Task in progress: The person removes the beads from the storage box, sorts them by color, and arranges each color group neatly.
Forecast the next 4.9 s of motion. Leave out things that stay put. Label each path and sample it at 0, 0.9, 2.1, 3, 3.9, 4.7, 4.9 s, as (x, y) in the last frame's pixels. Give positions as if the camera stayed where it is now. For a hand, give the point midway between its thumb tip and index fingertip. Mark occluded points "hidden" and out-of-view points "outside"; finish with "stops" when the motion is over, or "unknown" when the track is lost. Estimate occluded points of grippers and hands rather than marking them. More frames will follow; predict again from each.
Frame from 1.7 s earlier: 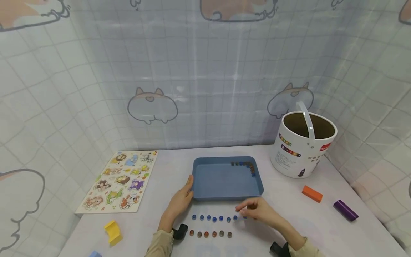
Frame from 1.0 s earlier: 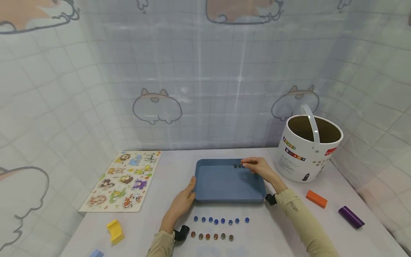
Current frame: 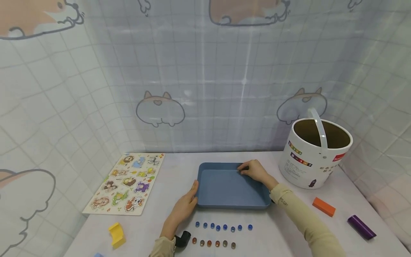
brown glass bead: (240, 171) (254, 203) (238, 246) stops
reddish-brown glass bead: (244, 171) (244, 171) (244, 171) (244, 171) (240, 168) (238, 163) (242, 173)
right hand: (234, 173) (248, 203) (239, 217) (238, 168) (233, 167) (233, 162) (238, 173)

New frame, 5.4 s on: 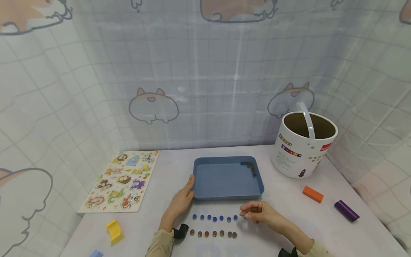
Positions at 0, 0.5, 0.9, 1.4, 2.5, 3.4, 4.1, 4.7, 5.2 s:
reddish-brown glass bead: (241, 213) (239, 232) stops
blue glass bead: (242, 163) (242, 163) (242, 163) (242, 163) (242, 163) (239, 163) (238, 153) (251, 169) (257, 199)
right hand: (237, 215) (234, 236) (236, 225) (239, 172) (236, 159) (234, 165) (232, 153) (245, 170) (253, 202)

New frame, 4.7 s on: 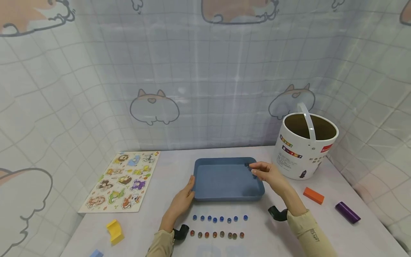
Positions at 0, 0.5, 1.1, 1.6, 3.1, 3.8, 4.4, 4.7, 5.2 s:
reddish-brown glass bead: (241, 235) (241, 235) (241, 235) (241, 235) (241, 235) (229, 254) (243, 234) stops
blue glass bead: (252, 170) (257, 200) (253, 218) (243, 231) (245, 222) (254, 218) stops
right hand: (246, 171) (253, 203) (248, 221) (245, 222) (239, 227) (223, 254) (238, 237) (236, 235) (244, 168)

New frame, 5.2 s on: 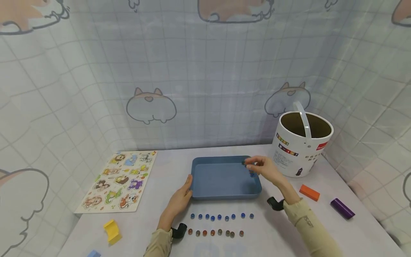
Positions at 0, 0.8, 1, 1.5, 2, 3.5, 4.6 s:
brown glass bead: hidden hidden hidden (238, 155) (249, 156) (248, 216) (249, 234)
right hand: (241, 166) (237, 163) (237, 165) (234, 154) (244, 156) (243, 217) (246, 208)

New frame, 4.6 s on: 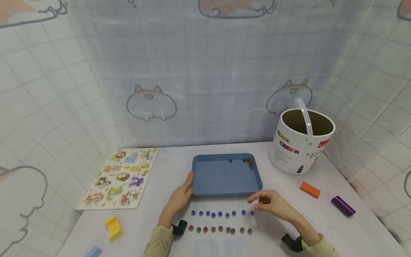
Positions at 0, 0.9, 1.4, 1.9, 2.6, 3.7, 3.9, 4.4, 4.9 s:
blue glass bead: (231, 161) (231, 161) (221, 160) (222, 161) (247, 165) (258, 213) stops
right hand: (246, 206) (221, 154) (217, 161) (217, 162) (243, 167) (251, 214) (252, 212) (247, 176) (216, 155)

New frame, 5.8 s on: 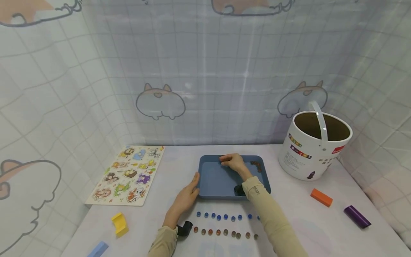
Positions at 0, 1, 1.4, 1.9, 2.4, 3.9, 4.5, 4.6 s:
blue glass bead: (221, 162) (239, 148) (261, 158) (272, 199) (274, 218) stops
right hand: (215, 162) (234, 149) (257, 159) (269, 200) (269, 222) (248, 157) (246, 165) (246, 165)

